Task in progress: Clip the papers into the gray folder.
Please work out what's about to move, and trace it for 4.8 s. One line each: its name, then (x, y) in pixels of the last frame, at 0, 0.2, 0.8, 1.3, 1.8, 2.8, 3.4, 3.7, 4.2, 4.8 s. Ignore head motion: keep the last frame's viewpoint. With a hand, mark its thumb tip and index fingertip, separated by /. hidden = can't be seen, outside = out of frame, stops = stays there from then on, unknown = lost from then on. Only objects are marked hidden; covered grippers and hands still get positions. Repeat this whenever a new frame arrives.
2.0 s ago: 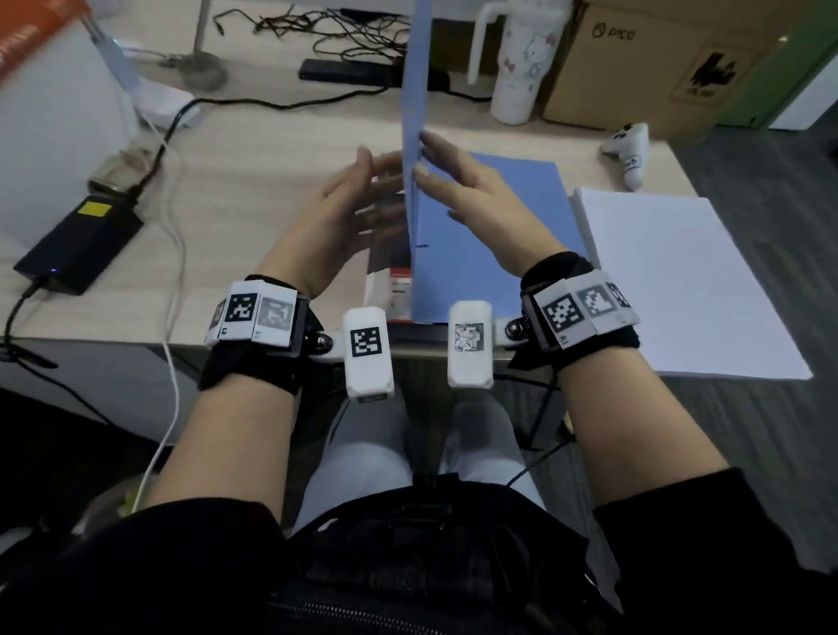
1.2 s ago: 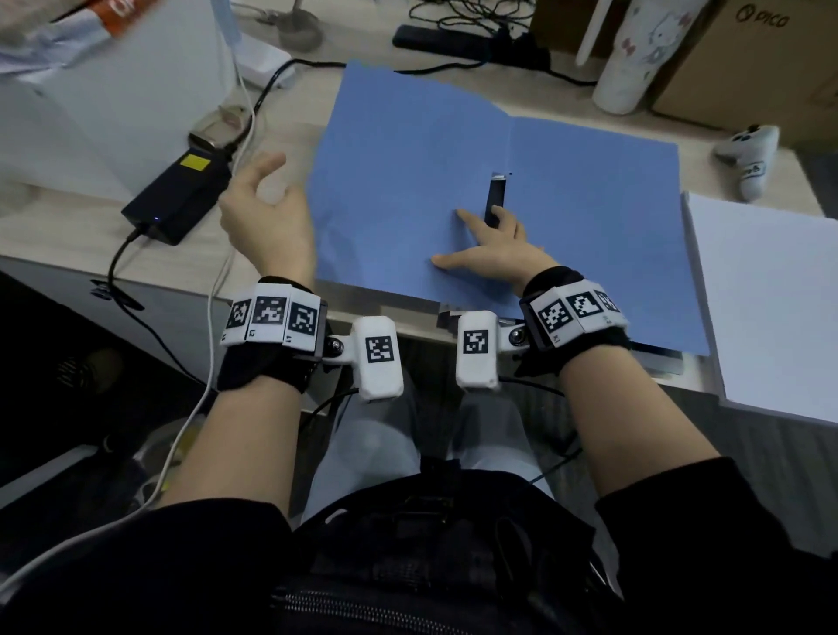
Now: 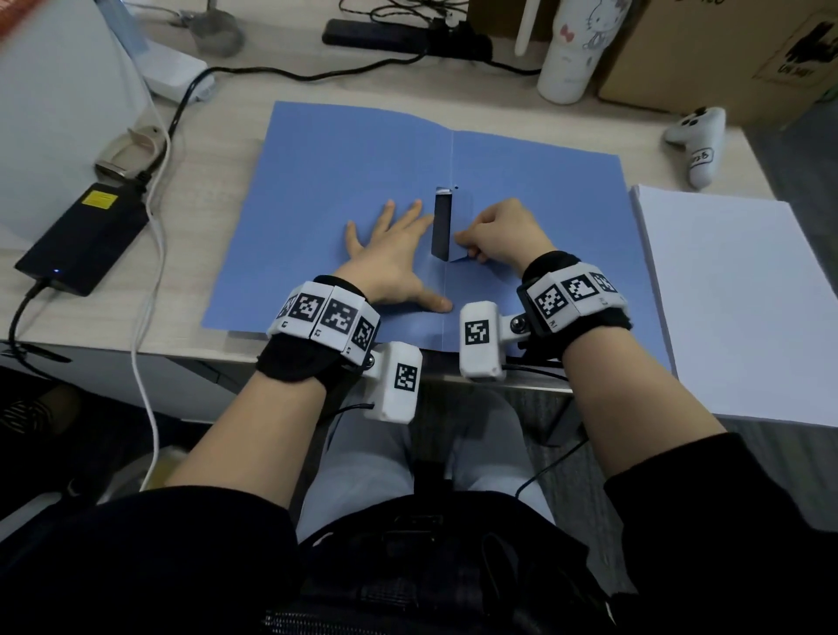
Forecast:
blue paper folder: (439, 223) (442, 226) (435, 226) (373, 214) stops
bunch of white paper sheets: (742, 301) (742, 301) (742, 301) (742, 301) (742, 301) (780, 290) (770, 291) (787, 287) (779, 262) outside
left hand: (451, 305)/(431, 211) (456, 296)/(426, 212) (455, 301)/(428, 211) (570, 273)/(566, 224) (725, 325)/(726, 307) (783, 301)/(766, 327) (755, 310)/(764, 325) (758, 310)/(767, 325) (784, 297)/(779, 327) (724, 179)/(688, 155)
right hand: (460, 240)/(469, 248) (463, 246)/(467, 248) (438, 257)/(434, 227) (602, 236)/(587, 223) (787, 329)/(807, 307) (757, 326)/(772, 313) (813, 330)/outside outside (736, 347)/(797, 299) outside

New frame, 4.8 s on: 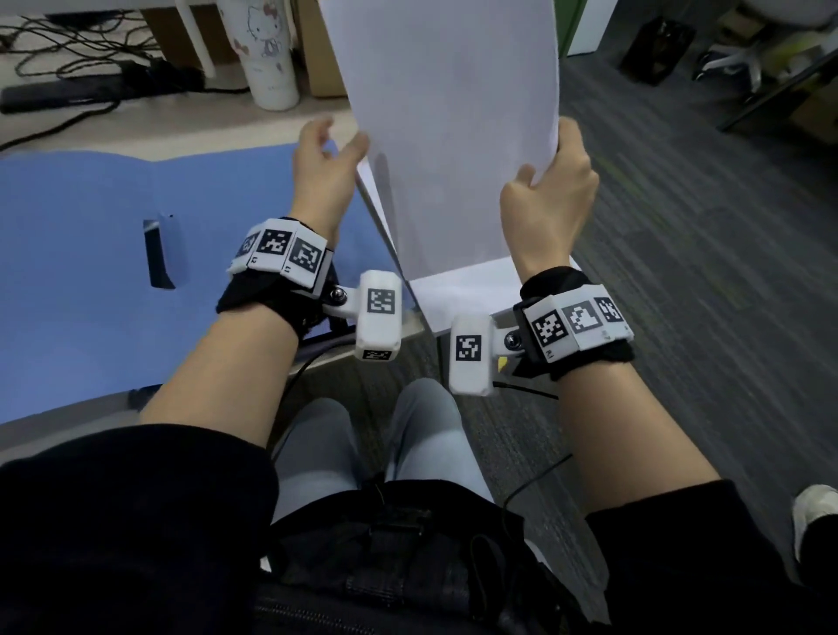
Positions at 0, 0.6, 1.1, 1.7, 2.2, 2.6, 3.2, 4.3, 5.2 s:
blue paper folder: (151, 268) (151, 268) (151, 268) (151, 268) (151, 268) (151, 268) (151, 268) (151, 268) (221, 263)
bunch of white paper sheets: (452, 131) (314, 141) (302, 145) (273, 215) (282, 235) (283, 236) (286, 237) (271, 233) (279, 238)
left hand: (361, 135)/(340, 124) (183, 163)/(210, 162) (180, 198)/(214, 202) (149, 264)/(154, 240) (177, 265)/(177, 251) (194, 292)/(173, 250) (184, 291)/(163, 247) (193, 300)/(174, 249) (163, 306)/(197, 276)
right hand: (528, 180)/(534, 132) (352, 215)/(359, 196) (334, 211)/(343, 203) (311, 242)/(328, 232) (314, 251)/(343, 239) (317, 250)/(344, 237) (321, 246)/(363, 219) (205, 319)/(172, 219) (192, 313)/(194, 263)

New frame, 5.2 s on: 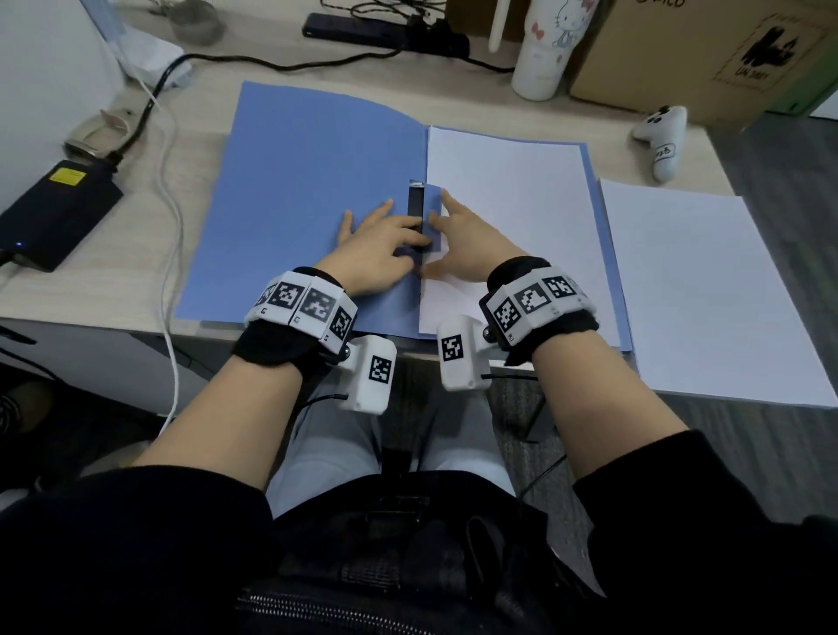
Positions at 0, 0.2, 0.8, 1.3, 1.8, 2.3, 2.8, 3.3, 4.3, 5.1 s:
blue paper folder: (406, 220) (396, 222) (363, 219) (503, 190) (547, 242) (516, 235) (519, 224) (520, 198) (506, 198) (498, 195)
left hand: (401, 255)/(431, 238) (332, 236)/(339, 207) (201, 197)/(189, 152) (493, 235)/(481, 175) (505, 252)/(499, 250) (457, 252)/(433, 230) (462, 229)/(468, 222) (438, 204)/(444, 179) (324, 115)/(318, 85) (353, 145)/(354, 176)
right hand: (417, 270)/(428, 223) (427, 259)/(431, 242) (376, 236)/(416, 241) (498, 185)/(462, 212) (707, 221)/(649, 241) (531, 248)/(530, 225) (502, 268)/(501, 238) (551, 211)/(593, 192) (565, 224)/(581, 197) (559, 223)/(572, 195)

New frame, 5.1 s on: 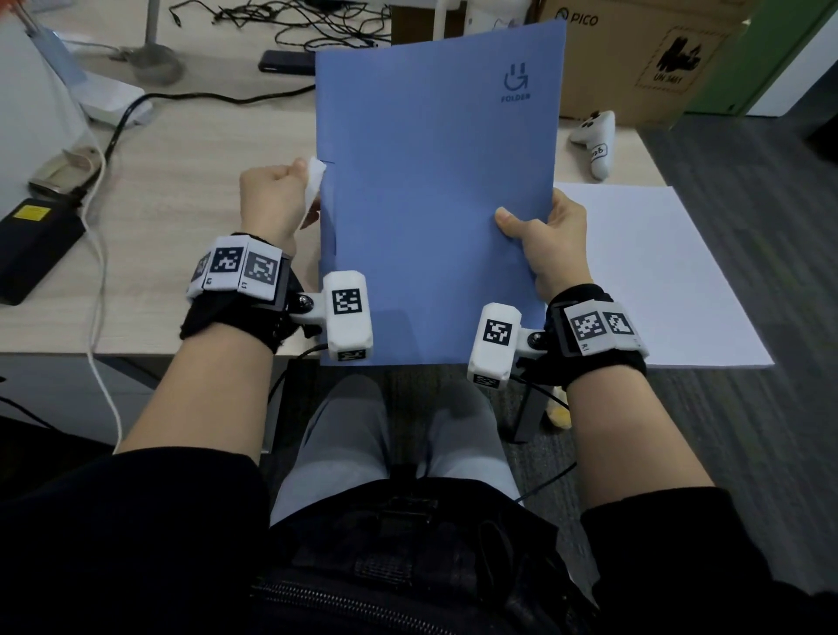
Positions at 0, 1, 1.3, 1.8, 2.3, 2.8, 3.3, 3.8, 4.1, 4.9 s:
blue paper folder: (436, 196) (407, 190) (375, 186) (279, 191) (258, 186) (254, 180) (251, 177) (234, 172) stops
translucent gray clip folder: (426, 229) (426, 229) (426, 229) (426, 229) (426, 229) (426, 229) (426, 229) (426, 229) (426, 229) (469, 207)
left hand: (302, 163)/(303, 190) (279, 171)/(290, 185) (256, 203)/(260, 206) (160, 232)/(182, 210) (164, 224)/(166, 209) (163, 221)/(177, 199) (183, 201)/(176, 183) (317, 215)/(324, 209) (360, 247)/(328, 243) (376, 224)/(346, 203)
right hand: (498, 219)/(508, 194) (459, 208)/(468, 184) (422, 193)/(429, 178) (333, 187)/(334, 159) (290, 193)/(291, 183) (276, 189)/(287, 189) (275, 173)/(294, 170) (392, 181)/(377, 181) (476, 232)/(482, 215) (554, 246)/(582, 214)

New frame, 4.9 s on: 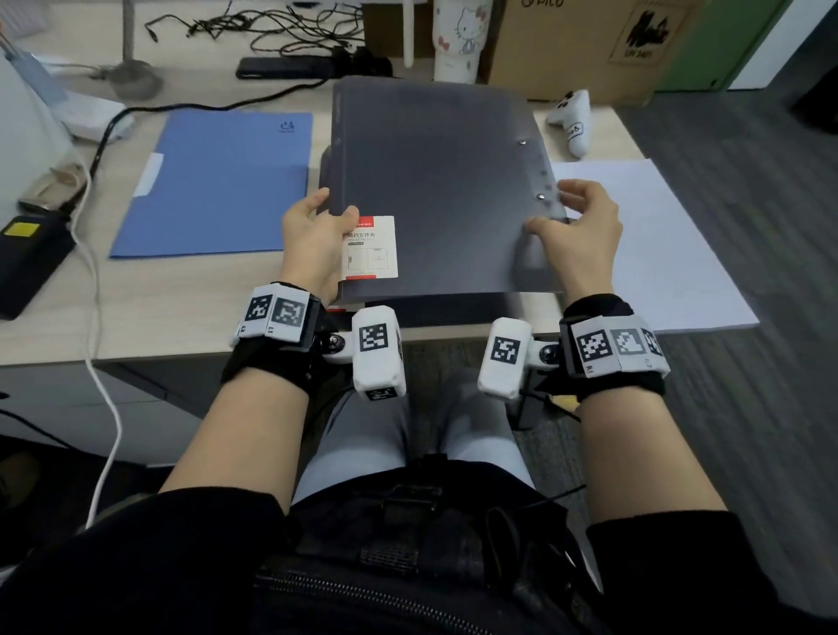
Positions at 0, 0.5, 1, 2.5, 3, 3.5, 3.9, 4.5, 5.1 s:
translucent gray clip folder: (445, 190) (485, 225) (482, 193) (370, 230) (379, 237) (378, 237) (380, 238) (387, 240) (369, 251)
left hand: (355, 214)/(326, 196) (404, 236)/(377, 224) (434, 231)/(407, 238) (162, 236)/(160, 248) (188, 258)/(190, 255) (149, 226)/(148, 248) (170, 201)/(187, 194) (232, 177)/(246, 159) (393, 151)/(396, 149)
right hand: (531, 221)/(555, 188) (593, 253)/(608, 231) (644, 134)/(618, 112) (272, 233)/(323, 188) (270, 251)/(328, 195) (269, 251)/(329, 196) (271, 251)/(330, 195) (305, 224)/(339, 191) (437, 176)/(480, 150)

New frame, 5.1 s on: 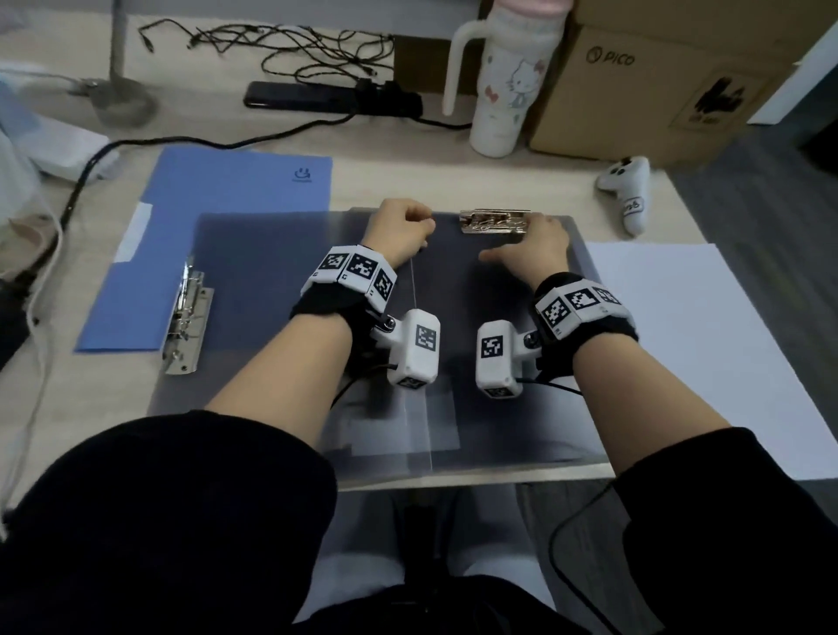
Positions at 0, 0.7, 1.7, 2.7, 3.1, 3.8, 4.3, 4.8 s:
bunch of white paper sheets: (707, 347) (707, 347) (707, 347) (707, 347) (707, 347) (707, 347) (672, 343) (694, 356)
left hand: (430, 223)/(432, 217) (468, 214)/(462, 216) (519, 183)/(520, 189) (512, 241)/(519, 240) (537, 318)/(544, 310) (635, 339)/(645, 330) (657, 358)/(661, 345) (695, 352)/(690, 351)
right hand: (479, 254)/(527, 223) (463, 277)/(535, 231) (477, 269)/(532, 233) (534, 289)/(567, 275) (579, 334)/(614, 309) (694, 359)/(706, 335) (723, 385)/(797, 390) (758, 363)/(760, 366)

